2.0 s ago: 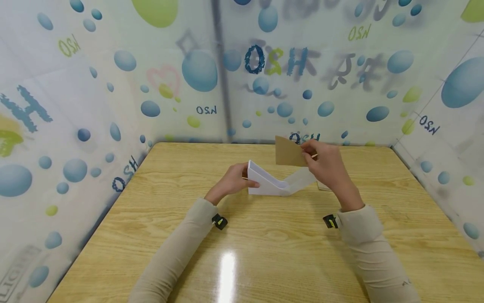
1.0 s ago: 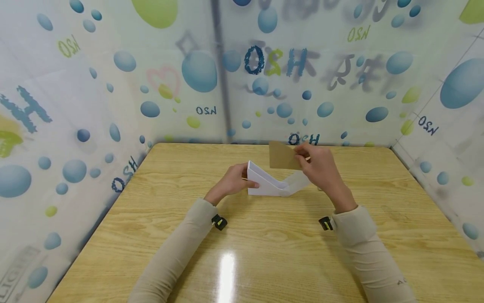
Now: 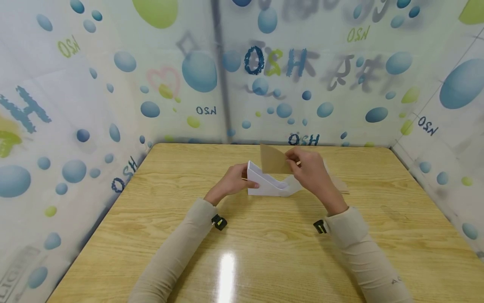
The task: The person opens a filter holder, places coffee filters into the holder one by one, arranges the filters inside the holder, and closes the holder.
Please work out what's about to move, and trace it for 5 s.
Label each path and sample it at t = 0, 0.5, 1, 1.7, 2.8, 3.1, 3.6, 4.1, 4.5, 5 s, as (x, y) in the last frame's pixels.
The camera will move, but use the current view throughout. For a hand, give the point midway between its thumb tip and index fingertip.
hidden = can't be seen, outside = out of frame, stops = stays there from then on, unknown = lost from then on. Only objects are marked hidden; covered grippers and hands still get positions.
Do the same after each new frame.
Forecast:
brown paper coffee filter: (275, 161) (270, 164) (266, 167) (264, 171) stops
right hand: (282, 159) (277, 162) (274, 164) (270, 168) (268, 173) (267, 175) (267, 178) (267, 179) stops

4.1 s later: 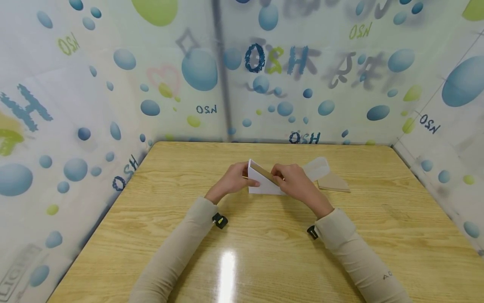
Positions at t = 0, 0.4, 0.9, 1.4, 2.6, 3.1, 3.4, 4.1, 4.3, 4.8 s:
right hand: (267, 178) (266, 179) (266, 181) (266, 182) (265, 181) (267, 176) (271, 172) (284, 161) (294, 156) (311, 147)

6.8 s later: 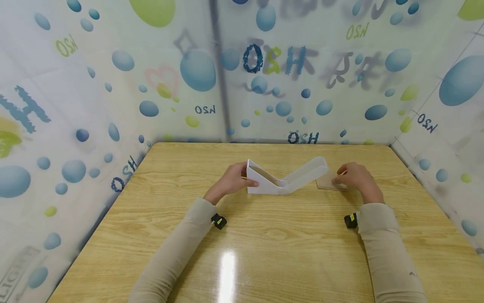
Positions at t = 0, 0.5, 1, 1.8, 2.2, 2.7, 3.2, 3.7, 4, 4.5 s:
brown paper coffee filter: (330, 182) (330, 182) (330, 182) (330, 180) (330, 179) (330, 178) (331, 174) (333, 169) (333, 164) (334, 156)
right hand: (332, 177) (334, 180) (334, 181) (333, 179) (334, 182) (337, 176) (337, 171) (339, 164) (340, 161) (342, 154)

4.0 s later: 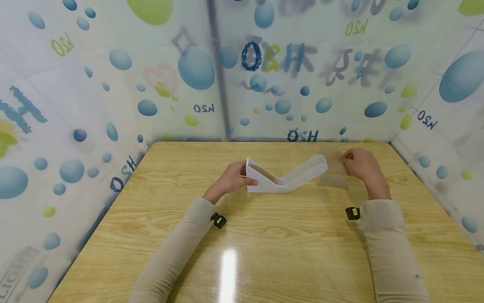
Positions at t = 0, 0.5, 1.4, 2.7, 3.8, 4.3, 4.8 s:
brown paper coffee filter: (332, 162) (333, 155) (333, 146) (328, 141) (319, 142) (312, 144) (305, 146)
right hand: (339, 159) (341, 153) (343, 145) (339, 140) (328, 141) (321, 144) (315, 146)

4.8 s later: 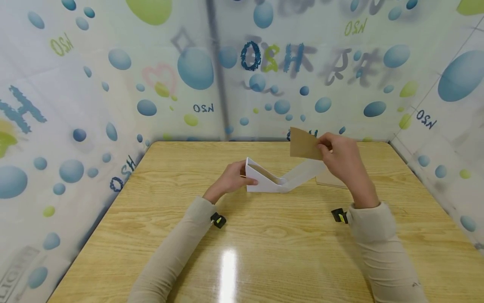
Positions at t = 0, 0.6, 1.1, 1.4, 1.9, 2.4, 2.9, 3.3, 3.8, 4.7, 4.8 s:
brown paper coffee filter: (305, 146) (295, 149) (288, 153) (282, 156) (273, 161) (267, 166) (263, 169) stops
right hand: (314, 145) (304, 149) (296, 153) (290, 157) (280, 163) (274, 166) (271, 169) (269, 170) stops

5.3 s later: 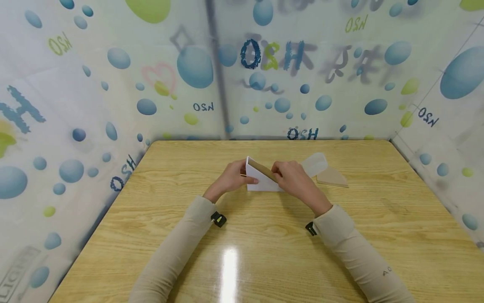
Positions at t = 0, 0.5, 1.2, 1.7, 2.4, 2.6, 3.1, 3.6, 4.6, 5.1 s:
right hand: (268, 175) (267, 177) (266, 177) (267, 177) (267, 175) (267, 175) (268, 174) (267, 173) (282, 160) (299, 149)

